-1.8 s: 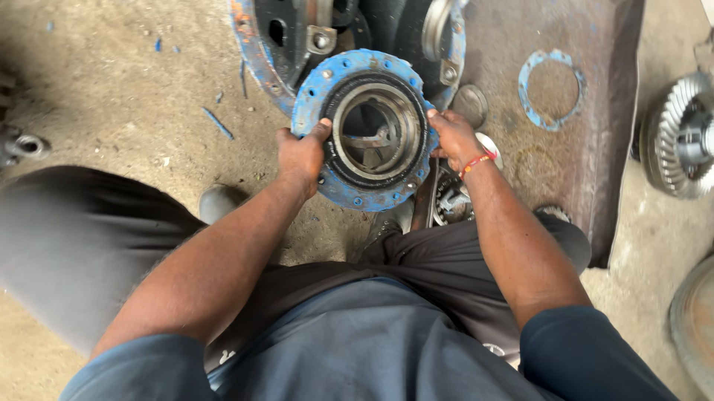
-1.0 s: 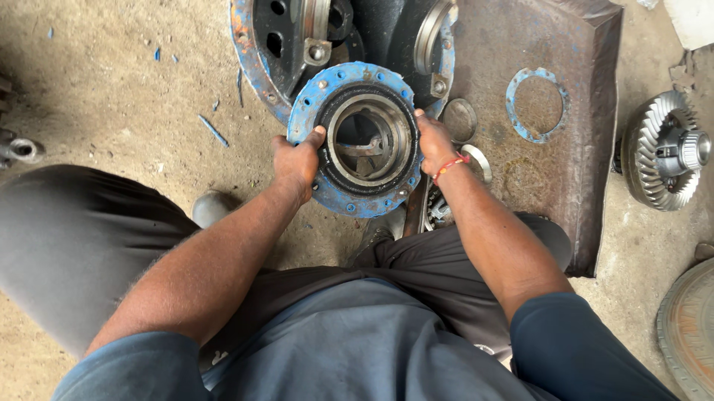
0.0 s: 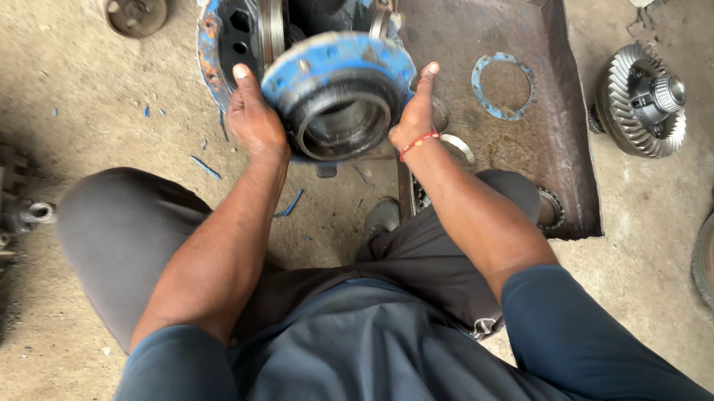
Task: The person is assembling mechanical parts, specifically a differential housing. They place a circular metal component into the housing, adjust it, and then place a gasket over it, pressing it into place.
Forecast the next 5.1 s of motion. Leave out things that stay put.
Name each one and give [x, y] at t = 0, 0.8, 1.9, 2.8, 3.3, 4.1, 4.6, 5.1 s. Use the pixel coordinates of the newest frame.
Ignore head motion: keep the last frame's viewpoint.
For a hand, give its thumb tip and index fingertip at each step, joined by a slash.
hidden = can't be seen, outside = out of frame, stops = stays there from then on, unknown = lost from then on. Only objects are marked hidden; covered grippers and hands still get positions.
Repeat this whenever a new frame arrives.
round metal bearing housing with blue flange: [338, 98] [340, 108] [344, 99] [344, 97] [360, 99] [360, 137] [361, 143] [361, 144]
left hand: [243, 73]/[269, 97] [254, 93]/[261, 107] [318, 116]/[308, 95] [307, 101]/[305, 69] [318, 100]/[309, 80] [318, 172]/[326, 148] [316, 178]/[332, 154] [316, 184]/[334, 155]
right hand: [435, 68]/[390, 69] [415, 75]/[394, 78] [371, 96]/[377, 82] [380, 63]/[395, 68] [387, 71]/[391, 73] [390, 180]/[391, 148] [397, 176]/[390, 160] [394, 174]/[390, 162]

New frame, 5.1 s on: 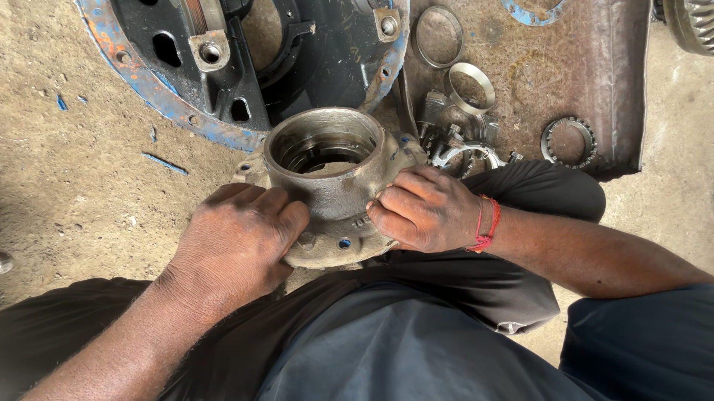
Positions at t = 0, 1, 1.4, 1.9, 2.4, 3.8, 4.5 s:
round metal bearing housing with blue flange: [330, 186] [331, 195] [331, 194] [324, 201] [307, 206] [317, 157] [324, 146]
left hand: [276, 261]/[293, 221] [247, 258]/[257, 233] [248, 260]/[255, 237] [276, 235]/[251, 164] [320, 221]/[276, 192] [240, 139]/[228, 121] [262, 163]/[239, 151]
right hand: [383, 219]/[376, 206] [363, 250]/[365, 234] [363, 258]/[369, 245] [358, 253]/[355, 242] [348, 255]/[339, 239] [352, 206]/[369, 163] [362, 156]/[375, 115]

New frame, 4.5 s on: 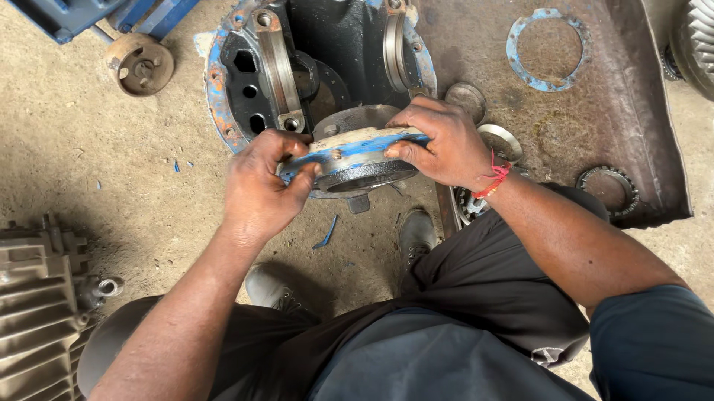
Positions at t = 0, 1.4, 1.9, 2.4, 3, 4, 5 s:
left hand: [315, 163]/[300, 152] [319, 150]/[318, 121] [326, 122]/[318, 105] [335, 119]/[319, 109] [329, 132]/[316, 110] [329, 135]/[316, 112] [325, 140]/[317, 119]
right hand: [385, 157]/[394, 129] [413, 140]/[388, 107] [420, 130]/[386, 86] [427, 124]/[393, 90] [426, 126]/[389, 94] [420, 122]/[385, 98] [415, 132]/[436, 120]

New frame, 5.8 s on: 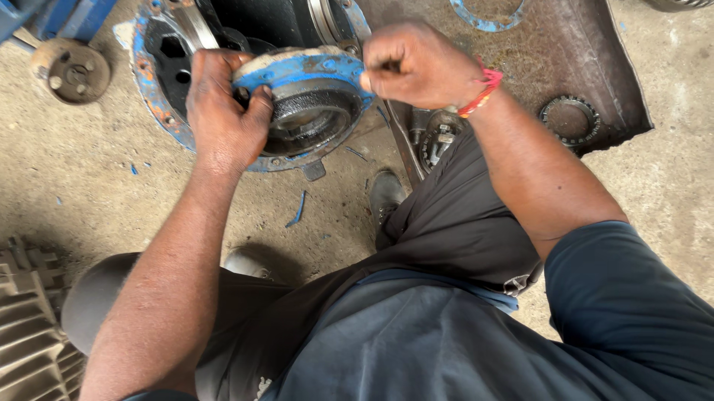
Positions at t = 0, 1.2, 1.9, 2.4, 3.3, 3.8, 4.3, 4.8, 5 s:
round metal bearing housing with blue flange: [303, 100] [299, 97] [301, 98] [303, 99] [305, 98] [304, 98] [306, 92] [302, 84] [309, 92]
left hand: [258, 89]/[245, 65] [254, 87]/[238, 61] [256, 89]/[242, 62] [258, 92]/[246, 63] [256, 91]/[246, 64] [254, 89]/[244, 62] [261, 81]/[247, 51] [261, 81]/[234, 41] [265, 89]/[245, 54]
right hand: [364, 88]/[386, 83] [361, 77]/[359, 41] [360, 80]/[363, 47] [361, 82]/[367, 50] [362, 83]/[368, 52] [363, 84]/[367, 51] [375, 77]/[370, 44] [370, 71]/[366, 41] [365, 78]/[365, 52]

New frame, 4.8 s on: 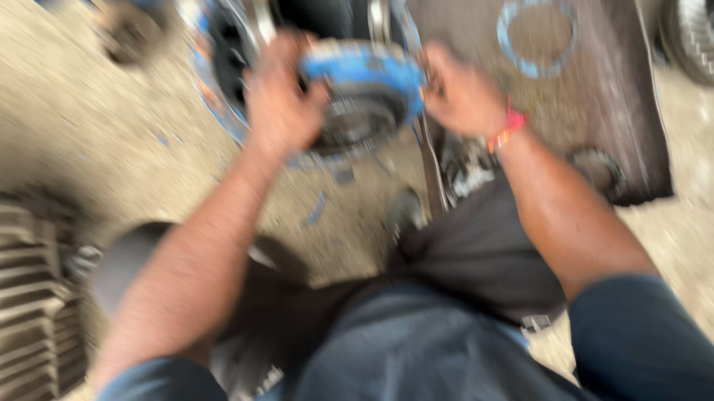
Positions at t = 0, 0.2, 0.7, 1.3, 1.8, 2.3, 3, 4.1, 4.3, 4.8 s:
round metal bearing housing with blue flange: [359, 95] [365, 103] [370, 115] [358, 115] [352, 118] [362, 118] [368, 117] [353, 117] [352, 116] [347, 118]
left hand: [324, 85]/[308, 46] [327, 94]/[316, 59] [335, 115]/[327, 83] [333, 128]/[309, 88] [332, 155]/[312, 76] [338, 142]/[320, 95] [344, 129]/[324, 96] [307, 122]/[309, 100] [304, 134]/[309, 108] [291, 115]/[295, 108]
right hand: [423, 92]/[425, 65] [417, 98]/[422, 75] [415, 116]/[414, 94] [401, 116]/[404, 99] [405, 143]/[401, 115] [405, 133]/[402, 111] [409, 127]/[409, 107] [399, 121]/[400, 103] stops

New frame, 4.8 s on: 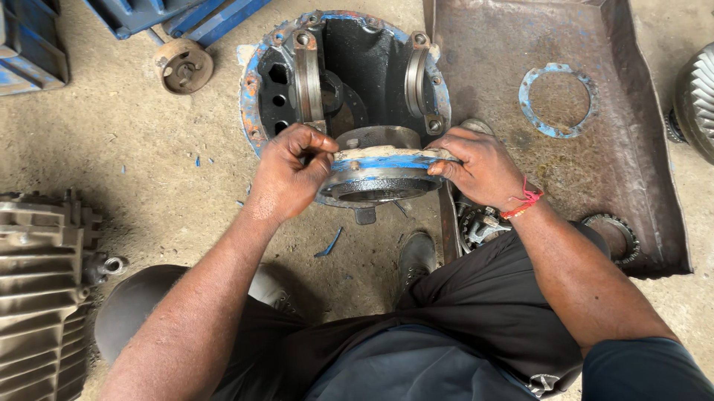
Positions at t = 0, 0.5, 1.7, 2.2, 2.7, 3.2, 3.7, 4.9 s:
round metal bearing housing with blue flange: [379, 166] [380, 163] [381, 168] [417, 100] [360, 161] [378, 162] [371, 158] [367, 161]
left hand: [327, 159]/[331, 153] [336, 163]/[328, 150] [314, 164]/[309, 153] unknown
right hand: [427, 170]/[431, 152] [424, 165]/[429, 148] [422, 167]/[427, 148] [376, 139]/[377, 116] [403, 161]/[405, 143] [419, 162]/[425, 149] [422, 160]/[429, 145] [414, 165]/[421, 144]

